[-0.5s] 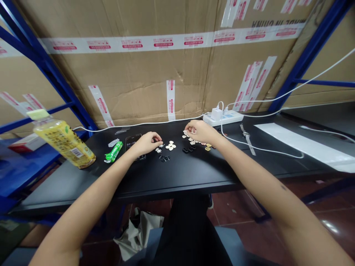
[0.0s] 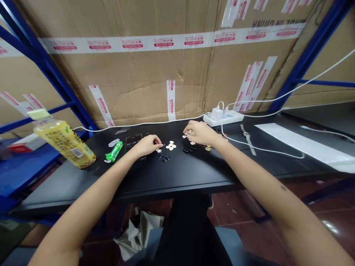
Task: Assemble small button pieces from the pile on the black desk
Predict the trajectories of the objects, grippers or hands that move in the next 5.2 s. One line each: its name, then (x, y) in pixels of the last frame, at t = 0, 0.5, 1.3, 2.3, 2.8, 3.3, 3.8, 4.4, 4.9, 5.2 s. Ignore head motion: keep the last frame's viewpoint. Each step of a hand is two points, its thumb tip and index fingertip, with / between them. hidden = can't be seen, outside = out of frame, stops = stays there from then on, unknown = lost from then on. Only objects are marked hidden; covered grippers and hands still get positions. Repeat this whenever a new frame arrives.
small white button piece: hidden hidden (167, 140) (171, 139) (172, 139) (173, 140) (174, 140) (175, 143) stops
left hand: (163, 145)/(160, 146) (163, 144)/(163, 145) (170, 140)/(169, 138) (174, 140)/(172, 139) (174, 140)/(172, 139) (174, 142)/(172, 139) (174, 141)/(172, 140) (175, 143)/(172, 143) stops
right hand: (189, 134)/(185, 135) (180, 143)/(172, 143) (179, 143)/(179, 143) (175, 146)/(173, 143) (175, 145)/(172, 142) (174, 144)/(172, 142) (175, 143)/(173, 143) (176, 143)/(175, 144) (176, 144)/(174, 145) (177, 147)/(174, 146)

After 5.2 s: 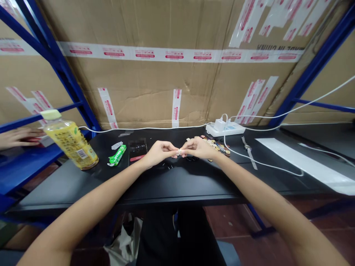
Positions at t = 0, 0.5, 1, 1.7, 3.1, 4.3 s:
small white button piece: (180, 151) (192, 142) hidden hidden hidden hidden
cream button disc: (181, 151) (192, 142) hidden hidden hidden hidden
small white button piece: hidden hidden (163, 156) (163, 156) (166, 148) (177, 148)
left hand: (182, 153)/(179, 153) (166, 149)/(168, 150) (163, 156)/(163, 154) (165, 156)/(162, 156) (164, 148)/(167, 150) (177, 150)/(177, 151)
right hand: (183, 155)/(180, 153) (193, 142)/(192, 142) (196, 140)/(194, 140) (197, 139)/(195, 140) (184, 150)/(180, 150) (181, 150)/(180, 152)

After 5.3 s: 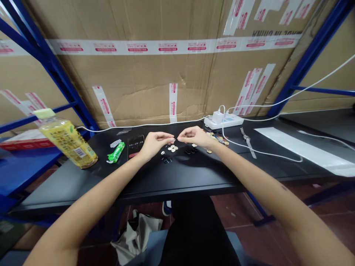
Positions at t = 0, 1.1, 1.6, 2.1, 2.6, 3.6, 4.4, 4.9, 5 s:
cream button disc: (176, 148) (176, 148) (176, 148) (176, 148) (179, 148) (178, 137) (178, 140) stops
right hand: (179, 141)/(178, 140) (178, 143)/(178, 143) (178, 143)/(178, 143) (181, 140)/(179, 141) (181, 149)/(179, 148) (178, 139)/(177, 137) (178, 143)/(176, 140) stops

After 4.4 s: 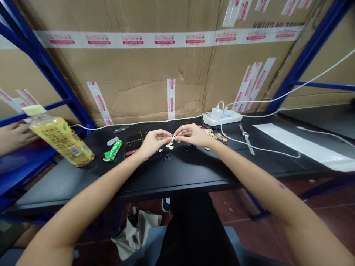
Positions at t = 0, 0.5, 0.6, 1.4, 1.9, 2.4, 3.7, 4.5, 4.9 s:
small white button piece: (174, 137) (174, 137) (174, 138) (175, 139) (175, 139) (175, 139) (188, 131) hidden hidden
cream button disc: (175, 137) (175, 138) (175, 138) (176, 139) (175, 139) (176, 139) (188, 131) hidden hidden
left hand: (174, 139)/(173, 137) (174, 139)/(173, 135) (174, 138)/(173, 135) (176, 140)/(175, 138) (175, 140)/(175, 138) (175, 141)/(176, 138) (150, 140)/(152, 143) (161, 139)/(166, 141) (163, 143)/(166, 144)
right hand: (175, 141)/(174, 137) (176, 140)/(174, 137) (176, 140)/(174, 138) (176, 141)/(176, 140) (176, 142)/(176, 140) (177, 144)/(177, 141) (190, 131)/(190, 131) (188, 134)/(186, 134) (177, 145)/(170, 143)

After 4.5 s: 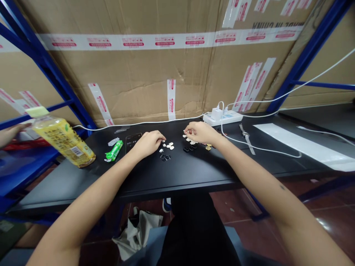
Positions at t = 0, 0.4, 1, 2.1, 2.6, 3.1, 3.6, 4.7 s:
small white button piece: (161, 150) (161, 150) (161, 150) (168, 145) (172, 140) (173, 139) (175, 137) (176, 137)
cream button disc: (171, 143) (171, 143) (174, 143) (177, 144) (174, 141) (175, 139) stops
left hand: (162, 140)/(167, 141) (164, 143)/(167, 145) (162, 148)/(164, 146) (171, 147)/(169, 145) (174, 141)/(172, 139) (175, 141)/(173, 139) stops
right hand: (188, 135)/(186, 134) (178, 146)/(171, 144) (179, 144)/(175, 143) (179, 146)/(177, 145) (177, 144)/(174, 142) (176, 145)/(174, 141) (177, 140)/(174, 137) (178, 141)/(176, 138)

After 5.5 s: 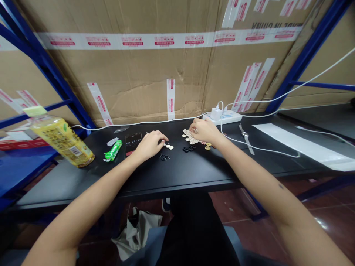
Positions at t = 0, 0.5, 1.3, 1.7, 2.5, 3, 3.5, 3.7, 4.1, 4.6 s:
left hand: (165, 141)/(168, 142) (168, 144)/(170, 144) (170, 141)/(168, 142) (171, 141)/(172, 141) (173, 141)/(173, 142) (171, 139)/(171, 139) (165, 143)/(168, 145) (165, 143)/(168, 144) (172, 142)/(173, 139) (175, 142)/(174, 140)
right hand: (192, 131)/(191, 132) (185, 136)/(182, 138) (179, 141)/(176, 142) (174, 140)/(174, 142) (176, 141)/(175, 142) stops

